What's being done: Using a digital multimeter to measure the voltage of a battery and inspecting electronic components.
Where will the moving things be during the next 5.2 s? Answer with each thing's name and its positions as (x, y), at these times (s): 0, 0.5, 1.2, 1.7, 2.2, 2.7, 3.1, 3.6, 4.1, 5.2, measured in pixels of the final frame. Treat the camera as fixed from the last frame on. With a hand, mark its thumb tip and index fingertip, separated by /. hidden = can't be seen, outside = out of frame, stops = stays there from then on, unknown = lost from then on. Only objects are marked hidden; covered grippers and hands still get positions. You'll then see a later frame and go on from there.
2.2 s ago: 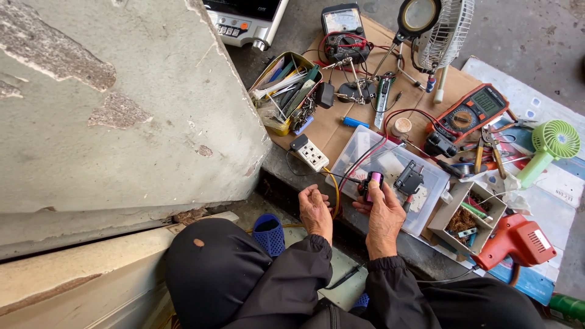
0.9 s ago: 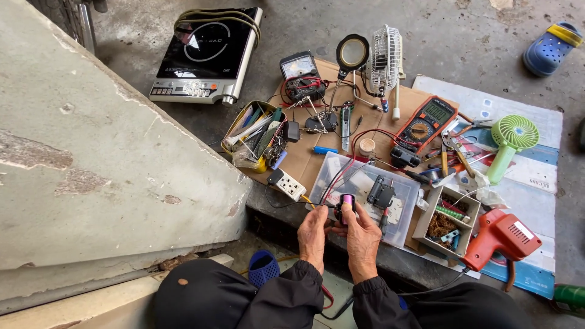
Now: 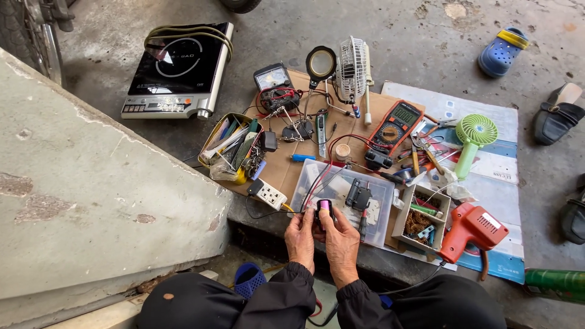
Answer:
pink battery in black holder: (324, 212) (335, 210) (336, 205) stops
black power adapter with cord: (269, 141) (269, 141) (269, 141) (269, 141) (269, 141) (281, 142) (280, 146) (271, 131) (270, 140) (249, 221)
thin black charging cable: (298, 213) (252, 227) hidden hidden hidden hidden hidden hidden hidden hidden
left hand: (310, 211)/(315, 216) (271, 216)/(270, 216) (259, 206)/(249, 198) (276, 137)/(272, 132) (270, 142)/(267, 131) (280, 150)/(272, 136) (280, 151)/(267, 136) (269, 142)/(260, 117) (264, 149)/(254, 134) (247, 247)/(243, 209)
right hand: (324, 215)/(325, 205) (332, 209)/(338, 205) (362, 210)/(352, 210) (401, 190)/(400, 175) (383, 197)/(387, 179) (376, 204)/(379, 187) (375, 211)/(377, 195) (376, 212)/(379, 198) (373, 213)/(376, 196) (246, 244)/(238, 233)

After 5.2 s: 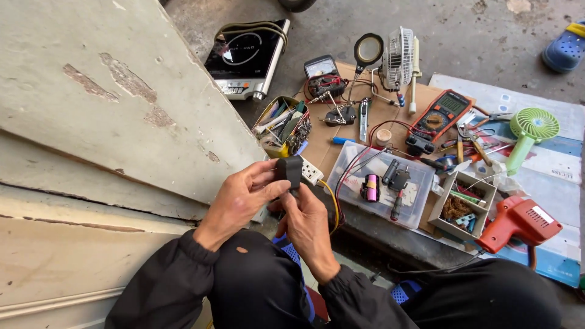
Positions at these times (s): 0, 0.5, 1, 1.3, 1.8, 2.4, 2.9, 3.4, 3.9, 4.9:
black power adapter with cord: (289, 171) (282, 169) (289, 146) (299, 164) (304, 168) (296, 177) (300, 177) (300, 176) (294, 179) (294, 179)
left hand: (287, 184)/(285, 160) (277, 170)/(286, 168) (290, 157)/(288, 143) (297, 171)/(294, 161) (300, 175)/(299, 161) (291, 183)/(289, 176) (295, 182)/(292, 177) (300, 179)/(296, 169) (281, 151)/(282, 153) (320, 187)/(322, 185)
right hand: (285, 190)/(278, 184) (301, 236)/(296, 231) (296, 250)/(293, 250) (300, 242)/(297, 243) (305, 237)/(301, 241) (308, 240)/(303, 243) (314, 236)/(309, 238) (337, 240)/(334, 238) (360, 234)/(357, 220) (370, 192)/(369, 191)

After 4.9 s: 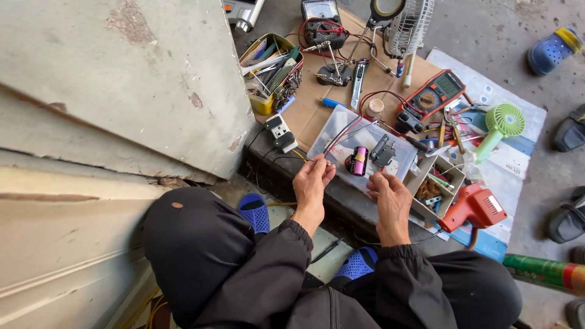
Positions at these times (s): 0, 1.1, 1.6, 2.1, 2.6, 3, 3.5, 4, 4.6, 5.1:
left hand: (322, 160)/(322, 157) (332, 157)/(335, 161) (337, 155)/(341, 160) (338, 151)/(340, 152) (342, 151)/(336, 154) (343, 151)/(337, 154) (342, 152)/(337, 156) (341, 154)/(336, 158) (339, 156)/(335, 160) (304, 149)/(320, 184)
right hand: (377, 176)/(374, 173) (355, 150)/(359, 158) (356, 156)/(360, 160) (370, 158)/(366, 157) (367, 156)/(364, 158) (366, 157)/(365, 157) (365, 158)/(365, 158) (364, 159)/(364, 159) (361, 158)/(364, 158) (366, 154)/(369, 151)

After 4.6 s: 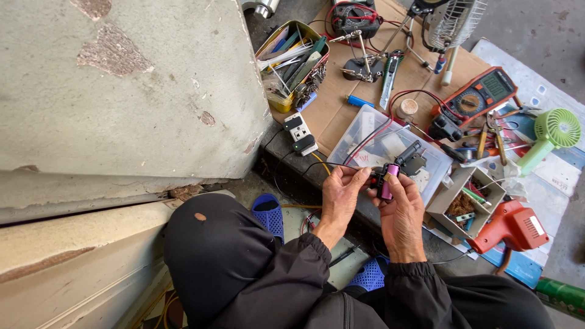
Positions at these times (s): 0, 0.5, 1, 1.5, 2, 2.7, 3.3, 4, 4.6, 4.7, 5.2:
pink battery in black holder: (388, 181) (398, 178) (398, 181) (397, 179) (398, 179) (386, 184) (399, 185) stops
black power adapter with cord: (303, 143) (303, 143) (303, 143) (309, 152) stops
white power strip: (300, 134) (300, 134) (300, 134) (297, 144) (299, 148) stops
left hand: (368, 170)/(362, 172) (332, 164)/(347, 203) (305, 160)/(294, 142) (312, 164)/(301, 159) (309, 170)/(291, 155) (361, 174)/(362, 177) (361, 167)/(360, 172) (362, 166)/(368, 167) (366, 168)/(370, 167) stops
right hand: (394, 177)/(397, 175) (400, 173)/(402, 168) (398, 174)/(400, 168) (392, 173)/(395, 168) (393, 174)/(397, 169) (382, 181)/(387, 173) (393, 178)/(401, 173) stops

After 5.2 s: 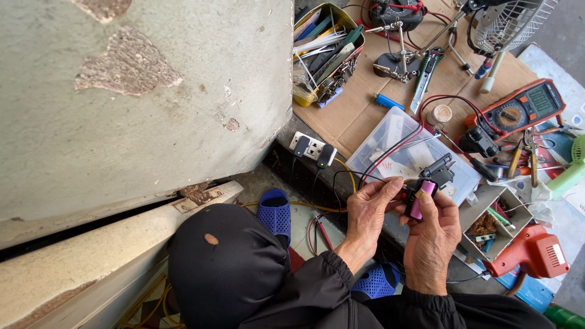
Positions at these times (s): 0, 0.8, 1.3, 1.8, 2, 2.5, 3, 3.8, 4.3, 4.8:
pink battery in black holder: (421, 198) (421, 200) (421, 200) (414, 196) (406, 190) (405, 185) (413, 177) stops
red multimeter probe: (324, 235) (324, 235) (324, 235) (324, 235) (324, 235) (324, 235) (324, 235) (327, 229) (374, 238) (372, 201)
black multimeter probe: (351, 257) (351, 257) (351, 257) (351, 257) (351, 257) (351, 257) (351, 257) (360, 251) (424, 251) (455, 185)
left hand: (398, 184)/(401, 184) (399, 186)/(403, 186) (402, 186)/(404, 189) (398, 185)/(401, 188) (385, 187)/(385, 189) (359, 196)/(354, 196) (340, 205)/(340, 198) (335, 229)/(327, 233) (385, 245)/(370, 221) (400, 206)/(390, 197)
right hand: (427, 197)/(429, 191) (426, 198)/(429, 191) (426, 198)/(427, 191) (422, 195)/(420, 189) (418, 190)/(420, 189) (426, 186)/(424, 188) (484, 229)/(461, 216) (349, 254)/(354, 262) (424, 257)/(409, 256) (448, 184)/(448, 179)

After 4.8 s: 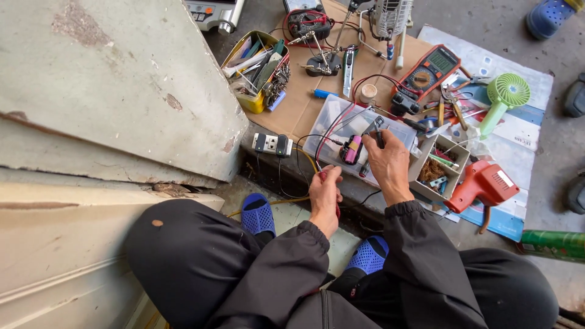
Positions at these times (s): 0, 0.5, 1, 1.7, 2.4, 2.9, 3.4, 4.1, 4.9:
pink battery in black holder: (352, 149) (348, 156) (345, 157) (342, 155) (335, 145) stops
black power adapter with cord: (282, 144) (282, 144) (271, 132) stops
white power strip: (272, 144) (272, 144) (267, 129) stops
red multimeter probe: (323, 177) (264, 172) (254, 145) (327, 180) (310, 150) (307, 182) (320, 183) (285, 162) (287, 160)
black multimeter probe: (379, 140) (362, 140) (361, 138) (363, 142) (364, 146) (387, 174) (404, 185) (400, 155) (379, 141)
left hand: (339, 170)/(334, 168) (269, 158)/(266, 162) (255, 134)/(256, 134) (352, 169)/(339, 171) (329, 142)/(323, 138) (312, 161)/(321, 150) (322, 172)/(315, 161) (300, 152)/(305, 150) (308, 145)/(306, 143)
right hand: (367, 138)/(369, 136) (351, 138)/(358, 136) (349, 139)/(353, 140) (349, 139)/(350, 143) (353, 136)/(351, 150) (399, 171)/(393, 149) (391, 171)/(390, 158) (379, 142)/(378, 141) (362, 134)/(363, 132)

